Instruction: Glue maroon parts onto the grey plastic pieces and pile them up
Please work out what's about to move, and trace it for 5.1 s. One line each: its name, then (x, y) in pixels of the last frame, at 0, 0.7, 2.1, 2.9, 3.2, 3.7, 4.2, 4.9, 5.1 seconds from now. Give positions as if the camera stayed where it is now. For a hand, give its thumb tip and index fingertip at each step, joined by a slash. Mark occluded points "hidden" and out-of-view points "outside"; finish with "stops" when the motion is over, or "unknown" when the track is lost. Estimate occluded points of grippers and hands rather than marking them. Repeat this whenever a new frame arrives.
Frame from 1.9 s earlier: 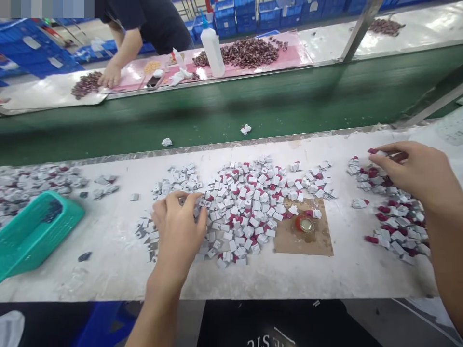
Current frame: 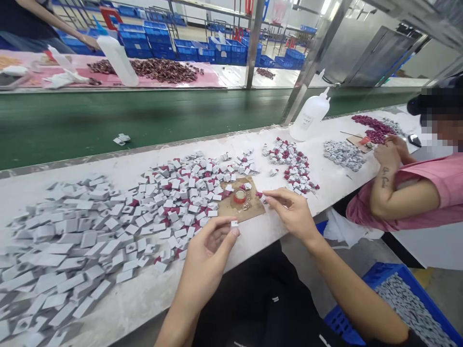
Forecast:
maroon and grey plastic piece: (261, 197) (241, 191) (236, 148) (192, 122) (171, 123) stops
grey plastic block: (234, 225) (227, 196) (234, 149) (189, 124) (167, 124) stops
maroon and grey plastic piece: hidden hidden (266, 149) (255, 119) (256, 129) (259, 152) (263, 190) (244, 194) (250, 192)
left hand: (238, 227)/(236, 222) (235, 203)/(234, 199) (231, 161)/(224, 164) (189, 133)/(188, 132) (122, 169)/(129, 170) (135, 186)/(136, 193) unknown
right hand: (265, 197)/(259, 195) (249, 194)/(242, 193) (272, 152)/(264, 149) (249, 121)/(248, 119) unknown

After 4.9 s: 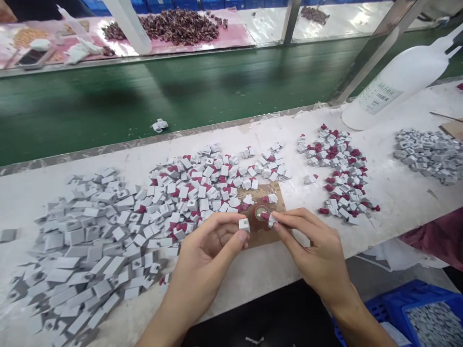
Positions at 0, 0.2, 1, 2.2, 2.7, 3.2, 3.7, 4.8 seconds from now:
maroon and grey plastic piece: (269, 220) (278, 220) (267, 237) (163, 124) stops
grey plastic block: (244, 225) (249, 221) (260, 235) (158, 126) stops
maroon and grey plastic piece: hidden hidden hidden hidden (309, 215) (300, 214) (304, 220) (272, 219)
grey plastic block: hidden hidden hidden hidden hidden (220, 270) hidden (250, 229)
left hand: (249, 227)/(247, 222) (253, 220)/(254, 216) (259, 239)/(270, 236) (135, 166)/(153, 156) (135, 193)/(138, 191) (227, 279)/(240, 279) (247, 273)/(260, 267) (254, 231)/(253, 222)
right hand: (278, 224)/(266, 216) (282, 223)/(274, 213) (274, 239)/(266, 225) unknown

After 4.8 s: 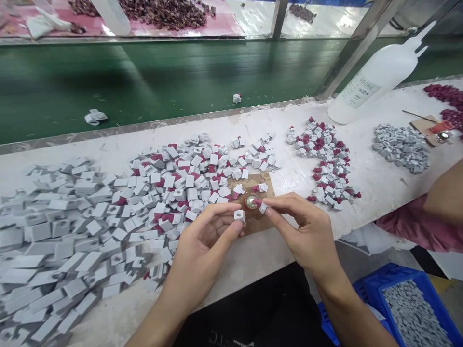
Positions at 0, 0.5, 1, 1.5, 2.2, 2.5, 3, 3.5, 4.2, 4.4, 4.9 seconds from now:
maroon and grey plastic piece: (261, 205) (271, 208) (277, 209) (278, 216) (276, 219) (272, 221) (270, 234) (160, 87) (58, 115) stops
grey plastic block: (239, 216) (250, 212) (257, 223) (260, 224) (255, 218) (256, 219) (259, 232) (152, 88) (48, 119) stops
maroon and grey plastic piece: (237, 98) (237, 98) (237, 98) (237, 98) (237, 98) (237, 98) (237, 98) (237, 98) (211, 130) (202, 141) (238, 226)
left hand: (244, 218)/(243, 210) (252, 212)/(254, 204) (257, 216)/(256, 218) (265, 229)/(260, 225) (263, 224)/(264, 214) (264, 225)/(266, 216) (267, 237)/(272, 231) (191, 122)/(191, 117) (143, 118)/(135, 109) (199, 135)/(191, 128) (252, 246)/(239, 221)
right hand: (267, 209)/(260, 202) (274, 210)/(273, 202) (280, 209)/(278, 201) (282, 219)/(281, 211) (280, 221)/(279, 213) (276, 224)/(274, 216) (271, 237)/(273, 232) (252, 182)/(246, 174) (273, 187)/(269, 186) (246, 190)/(249, 162) (243, 236)/(235, 227)

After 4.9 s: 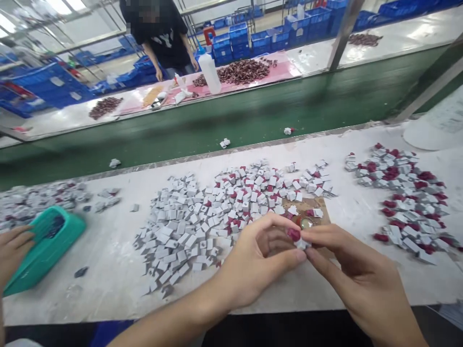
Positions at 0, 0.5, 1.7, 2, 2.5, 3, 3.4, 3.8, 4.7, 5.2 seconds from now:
maroon and grey plastic piece: (298, 239) (337, 241) (318, 227) (326, 229) (333, 240) (326, 249) (213, 184) (211, 130) (227, 142) (227, 142)
grey plastic block: hidden hidden hidden (296, 263) (313, 235) (311, 244) (205, 186) (206, 129) (224, 144) (224, 144)
maroon and grey plastic piece: (289, 131) (289, 131) (289, 131) (289, 131) (289, 131) (289, 131) (289, 131) hidden hidden (325, 218)
left hand: (318, 258)/(303, 234) (191, 192)/(194, 190) (287, 289)/(313, 278) (300, 267)/(303, 263) (324, 244)/(325, 233) (329, 259)/(325, 247) (226, 190)/(224, 183) (215, 136)/(214, 135) (207, 189)/(205, 189) (276, 269)/(283, 274)
right hand: (305, 249)/(300, 239) (342, 250)/(341, 239) (329, 235)/(316, 225) (332, 235)/(325, 225) (335, 244)/(330, 233) (325, 253)/(322, 244) (243, 158)/(231, 154) (223, 135)/(227, 129) unknown

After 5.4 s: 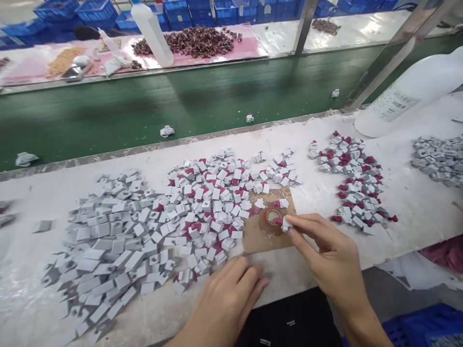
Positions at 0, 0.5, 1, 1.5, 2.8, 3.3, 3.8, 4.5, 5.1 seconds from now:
maroon and grey plastic piece: (282, 224) (302, 219) (296, 227) (263, 236) (183, 137) stops
grey plastic block: hidden (264, 256) (280, 228) (250, 235) (178, 140) stops
maroon and grey plastic piece: (250, 118) (250, 118) (250, 118) (250, 118) (326, 236) (321, 237) (313, 237) (295, 228) (289, 225)
grey plastic block: hidden hidden hidden hidden hidden hidden (136, 201) (248, 274) (270, 271)
left hand: (264, 281)/(263, 284) (259, 260)/(265, 252) (287, 232)/(288, 221) (262, 240)/(264, 231) (168, 168)/(174, 159) (152, 192)/(155, 181) (156, 197)/(150, 199) (247, 276)/(251, 269) (266, 272)/(277, 267)
right hand: (291, 229)/(283, 219) (305, 222)/(301, 210) (299, 232)/(297, 220) (268, 238)/(255, 227) (329, 244)/(329, 228) unknown

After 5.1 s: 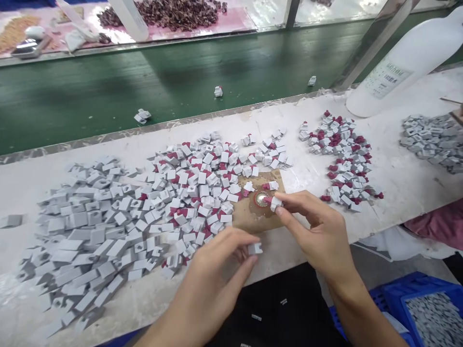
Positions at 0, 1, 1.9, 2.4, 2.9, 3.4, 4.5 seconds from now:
maroon and grey plastic piece: (273, 202) (249, 224) (163, 103) (144, 104) stops
grey plastic block: (255, 249) (238, 219) (158, 105) (139, 107) stops
maroon and grey plastic piece: (218, 92) (218, 92) (196, 103) (245, 146) (315, 206) (272, 203) (274, 213)
grey plastic block: hidden hidden hidden hidden (151, 196) (254, 262) (262, 211)
left hand: (253, 251)/(263, 246) (254, 222)/(261, 217) (176, 105)/(172, 108) (129, 165)/(136, 158) (151, 204)/(149, 192) (248, 262)/(265, 258) (276, 216)/(276, 206)
right hand: (279, 208)/(272, 196) (262, 226)/(251, 216) (191, 106)/(187, 102) unknown

